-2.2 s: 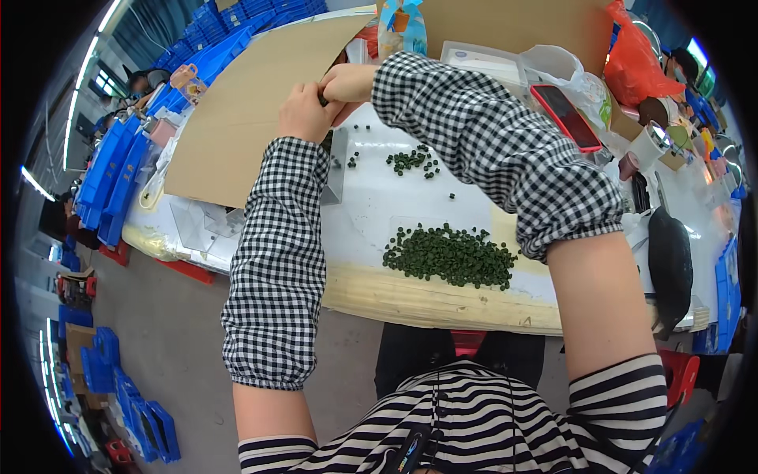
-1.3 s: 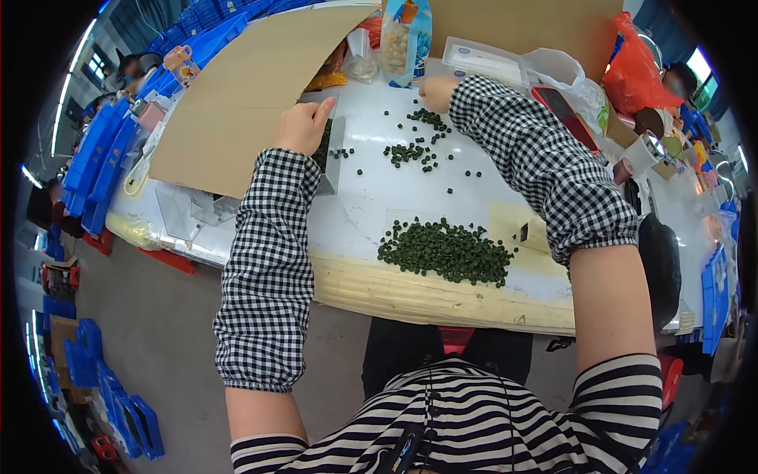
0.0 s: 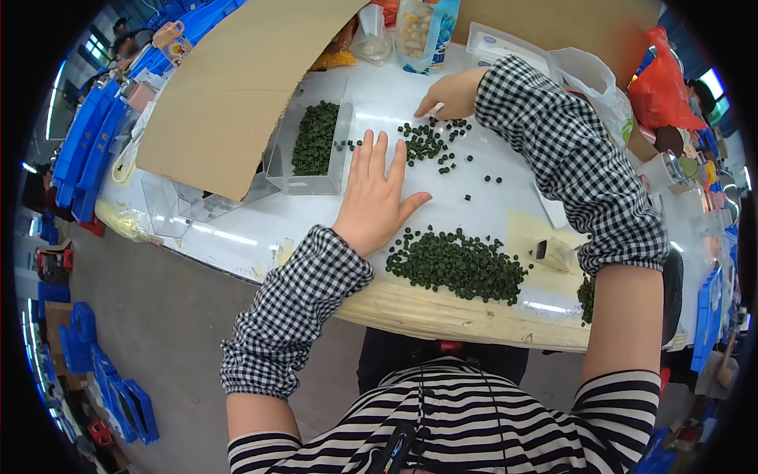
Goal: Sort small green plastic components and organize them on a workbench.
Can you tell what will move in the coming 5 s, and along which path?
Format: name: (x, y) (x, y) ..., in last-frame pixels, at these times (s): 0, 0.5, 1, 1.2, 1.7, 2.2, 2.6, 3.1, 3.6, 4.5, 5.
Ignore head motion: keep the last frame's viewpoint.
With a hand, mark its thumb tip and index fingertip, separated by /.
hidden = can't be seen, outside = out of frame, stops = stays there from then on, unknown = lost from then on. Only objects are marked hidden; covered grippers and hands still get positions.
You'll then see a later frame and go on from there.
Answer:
left hand: (422, 192)/(400, 142) (429, 155)/(386, 113) (422, 161)/(380, 117) (430, 164)/(387, 116) (429, 211)/(420, 113) (415, 181)/(418, 158) (412, 156)/(410, 150) (415, 153)/(412, 149) (423, 184)/(420, 180) (413, 165)/(416, 142) (412, 177)/(424, 157)
right hand: (437, 115)/(421, 112) (469, 111)/(443, 89) (611, 354)/(612, 280) (577, 401)/(582, 344) (573, 374)/(574, 346) (568, 365)/(567, 339) (563, 359)/(561, 333) (564, 358)/(562, 331) (564, 356)/(562, 331) (555, 353)/(551, 328) (540, 299)/(543, 289)

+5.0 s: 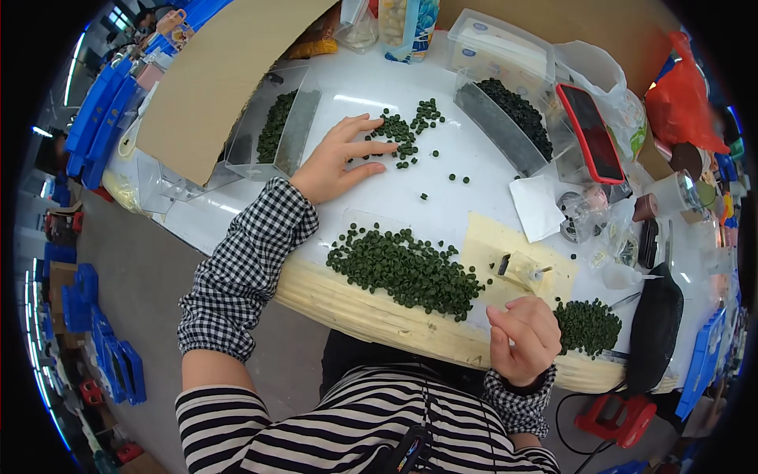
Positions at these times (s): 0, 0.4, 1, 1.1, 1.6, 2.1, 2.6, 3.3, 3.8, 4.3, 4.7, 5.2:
handful of small green components: (399, 132) (406, 130) (407, 128) (407, 128) (421, 130) (435, 127) (451, 143) (453, 158) (456, 157) (457, 159) (412, 98) (279, 107)
left hand: (378, 169)/(393, 149) (378, 143)/(395, 123) (402, 206)/(391, 99) (409, 194)/(400, 92) (426, 215)/(432, 110) (445, 177)/(451, 97) (453, 193)/(478, 133) (463, 169)/(466, 161) (469, 167)/(459, 157) (470, 167)/(457, 159) (441, 84)/(422, 91) (291, 100)/(283, 105)
right hand: (489, 320)/(492, 309) (490, 320)/(490, 310) (490, 321)/(492, 310) (490, 320)/(492, 309) (488, 321)/(491, 310) (487, 316)/(492, 304) (487, 313)/(492, 302) (488, 311)/(493, 300) (495, 307)/(496, 299) (501, 302)/(500, 295) stops

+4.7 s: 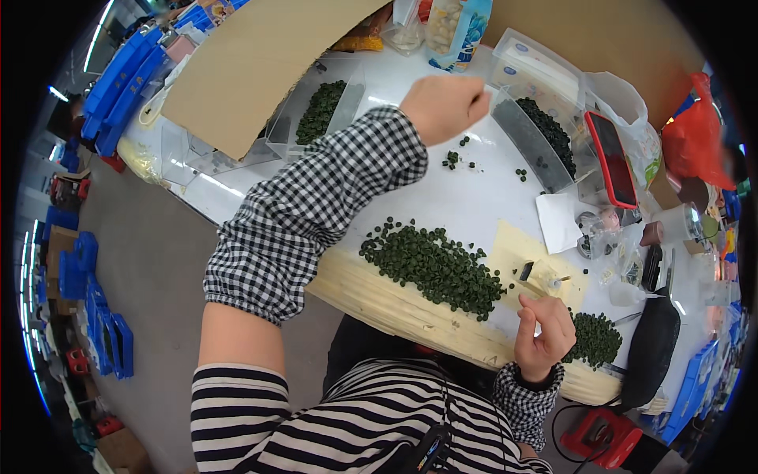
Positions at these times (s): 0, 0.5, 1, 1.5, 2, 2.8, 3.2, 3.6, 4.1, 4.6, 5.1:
clear plastic bin of green components: (320, 110) (320, 110) (320, 110) (320, 110) (331, 106) (338, 131) (342, 134) (357, 142) (354, 144) (355, 112) (352, 106)
handful of small green components: (462, 107) (327, 93) hidden hidden hidden hidden hidden hidden hidden hidden hidden
left hand: (488, 98)/(468, 101) (337, 89)/(327, 93) (352, 78)/(327, 101) (332, 47)/(337, 82) (343, 135)/(324, 129) (336, 212)/(340, 189) (333, 214)/(339, 192) (331, 212)/(327, 216) (330, 219)/(333, 215) (332, 159)/(333, 133) (457, 175)/(461, 126)

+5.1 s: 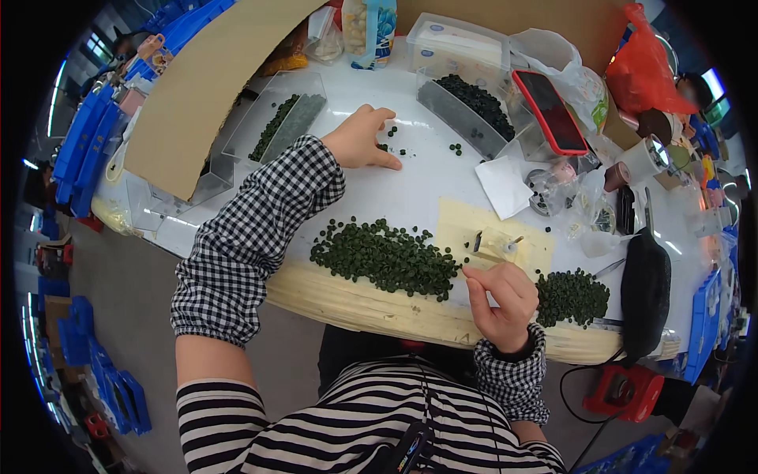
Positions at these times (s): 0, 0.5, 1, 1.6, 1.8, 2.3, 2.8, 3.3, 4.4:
small bunch of green components: (386, 145) (408, 136) (275, 86) hidden hidden hidden hidden hidden hidden
pinch of green components: (456, 148) (456, 148) (456, 148) (456, 148) (456, 148) (478, 160) (450, 149) (473, 151) (258, 120)
left hand: (395, 166)/(392, 118) (420, 155)/(415, 149) (286, 86)/(283, 85) (403, 159)/(405, 134) (442, 171)/(452, 141) (472, 169)/(485, 161) (449, 157)/(449, 153) (467, 158)/(472, 152) (256, 122)/(257, 119)
right hand: (471, 277)/(471, 271) (467, 282)/(469, 274) (467, 285)/(469, 277) (471, 280)/(472, 273) (468, 279)/(469, 273) (467, 281)/(469, 275) (467, 280)/(469, 275) (468, 281)/(470, 276) (512, 198)/(502, 193)

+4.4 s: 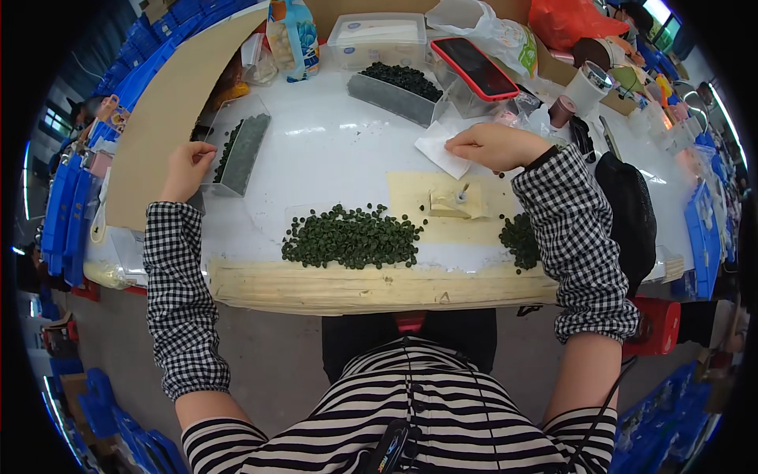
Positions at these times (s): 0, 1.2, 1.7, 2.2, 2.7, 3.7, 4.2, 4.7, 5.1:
clear plastic bin of green components: (233, 149) (233, 150) (235, 145) (304, 112) (328, 101) stops
clear plastic bin of black components: (398, 90) (398, 90) (398, 90) (393, 89) (376, 96) (383, 98) stops
white folded tissue: (442, 152) (558, 49) (532, 91) stops
left hand: (212, 154)/(213, 151) (228, 174)/(207, 150) (239, 180)/(234, 175) (313, 144)/(307, 135) (328, 130)/(329, 98) (228, 134)/(229, 133) (333, 91)/(335, 81) (290, 353)/(286, 352) (331, 376)/(329, 380)
right hand: (457, 157)/(449, 156) (547, 56)/(547, 56) (532, 82)/(535, 64) (434, 108)/(426, 98) (409, 124)/(388, 95) (543, 330)/(532, 311) (520, 325)/(507, 306) (496, 356)/(489, 359) (493, 338)/(489, 341)

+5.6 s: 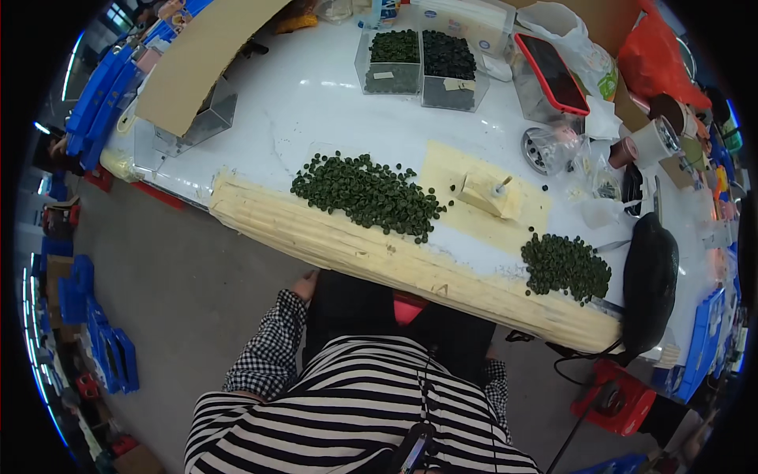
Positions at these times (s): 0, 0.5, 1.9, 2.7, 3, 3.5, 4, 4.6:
thin needle tool: (506, 181) (506, 181) (506, 181) (497, 209) (484, 212) (483, 211) (517, 187) (502, 188)
single small green component: hidden hidden (425, 216) (449, 215) (451, 220) (452, 222) (446, 220) (434, 216)
left hand: (314, 277)/(310, 278) (403, 259)/(411, 249) (415, 222)/(423, 213) (436, 209)/(456, 204) (436, 210)/(454, 214) (438, 210)/(454, 217) (434, 209)/(449, 214) (421, 214)/(435, 204)
right hand: (478, 337)/(478, 339) (462, 345)/(462, 342) (512, 195)/(519, 183) (514, 208)/(517, 200) (512, 202)/(505, 200) (498, 203)/(492, 204) (533, 185)/(535, 188) (555, 236)/(560, 233)

